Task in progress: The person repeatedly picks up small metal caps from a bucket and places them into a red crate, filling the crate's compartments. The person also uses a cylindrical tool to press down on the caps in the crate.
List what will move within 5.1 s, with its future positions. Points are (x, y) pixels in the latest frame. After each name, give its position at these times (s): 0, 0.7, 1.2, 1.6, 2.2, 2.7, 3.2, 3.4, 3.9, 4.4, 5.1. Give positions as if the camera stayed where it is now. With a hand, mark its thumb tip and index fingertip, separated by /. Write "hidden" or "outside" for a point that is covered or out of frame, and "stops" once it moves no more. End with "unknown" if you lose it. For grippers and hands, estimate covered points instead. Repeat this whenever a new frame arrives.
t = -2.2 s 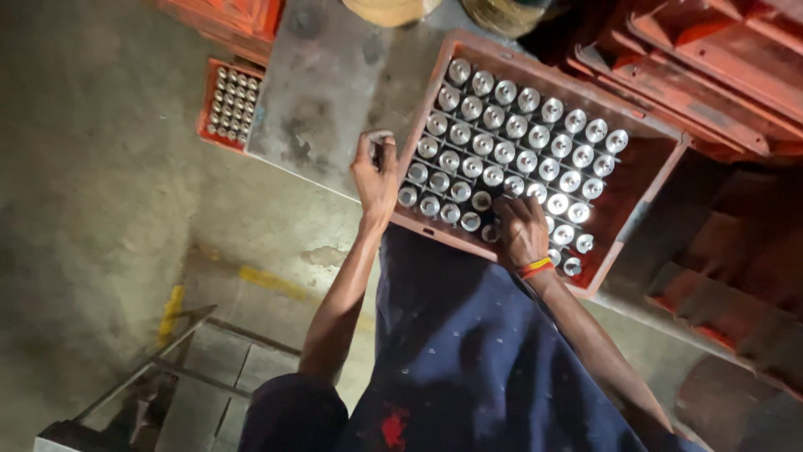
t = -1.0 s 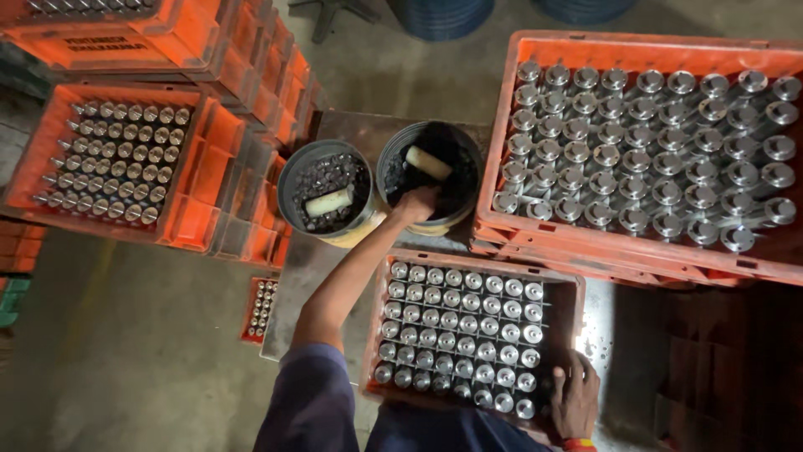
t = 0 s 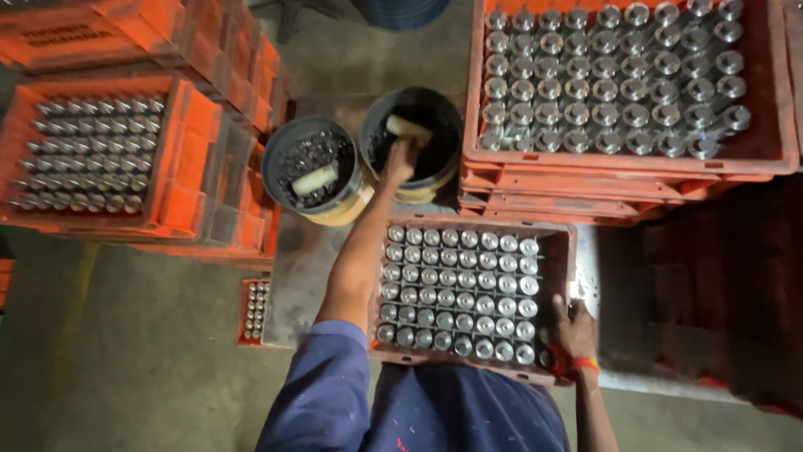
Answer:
handful of small dark metal caps: hidden (433, 254) (492, 362) (454, 356) (496, 375) (472, 359) (511, 362) (482, 361) (500, 363) (479, 359) (475, 368)
left hand: (427, 128)/(431, 121) (422, 229)/(439, 243) (485, 335)/(499, 350) (445, 330)/(462, 342) (496, 340)/(506, 367) (471, 331)/(480, 340) (511, 333)/(511, 331) (482, 337)/(490, 345) (502, 343)/(510, 335) (474, 335)/(481, 340) (476, 342)/(483, 340)
right hand: (555, 291)/(568, 296) (562, 295)/(581, 294) (509, 340)/(510, 328) (502, 348)/(494, 331) (528, 339)/(520, 339) (523, 347)/(515, 332) (532, 344)/(535, 335) (548, 352)/(541, 338) (541, 347)/(541, 325) (573, 348)/(561, 334) (494, 348)/(490, 333)

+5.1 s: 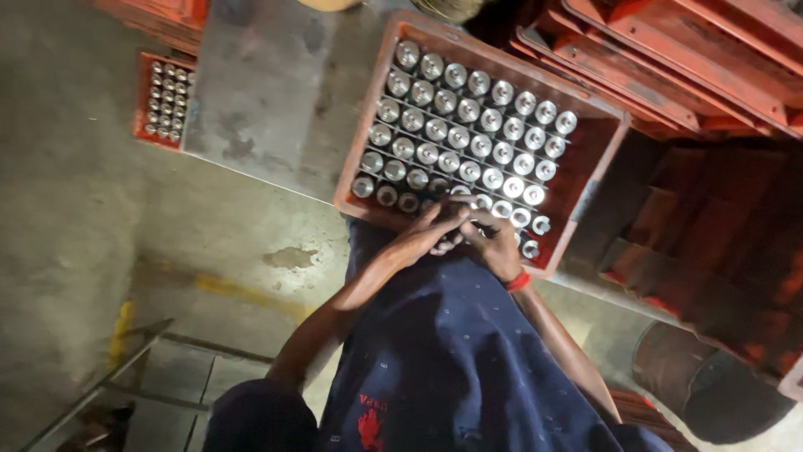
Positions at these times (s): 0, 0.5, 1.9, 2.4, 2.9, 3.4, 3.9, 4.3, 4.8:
handful of small dark metal caps: (448, 236) (360, 197) (386, 193) (412, 204) (398, 200) (418, 217) (412, 212) (417, 211) (442, 220)
left hand: (459, 211)/(464, 210) (347, 172)/(361, 176) (375, 161)/(379, 162) (415, 182)/(423, 174) (393, 171)/(405, 176) (425, 193)/(430, 192) (418, 187)/(430, 180) (416, 188)/(425, 192) (446, 205)/(453, 195)
right hand: (473, 221)/(472, 204) (401, 135)/(393, 124) (421, 139)/(415, 133) (425, 179)/(421, 173) (441, 171)/(435, 159) (455, 177)/(457, 165) (447, 186)/(456, 158) (471, 181)/(474, 171) (459, 202)/(466, 178)

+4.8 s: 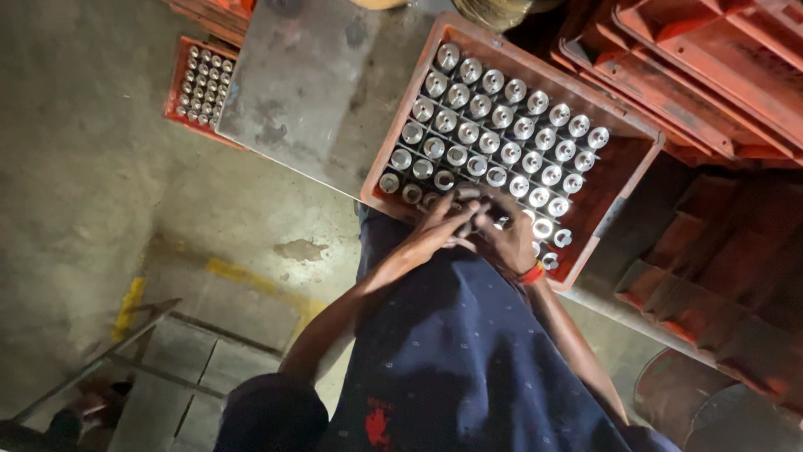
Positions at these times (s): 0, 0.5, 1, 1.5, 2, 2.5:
handful of small dark metal caps: (463, 226) (441, 214) (458, 234) (448, 224) hidden hidden
left hand: (469, 211)/(477, 202) (420, 178)/(466, 182) (450, 183)/(483, 203) (434, 176)/(484, 187) (462, 168)/(509, 179) (433, 173)/(478, 179)
right hand: (482, 209)/(491, 186) (517, 198)/(512, 182) (494, 228)/(495, 212) (540, 206)/(535, 195) (493, 225)/(502, 209) (568, 217)/(576, 212)

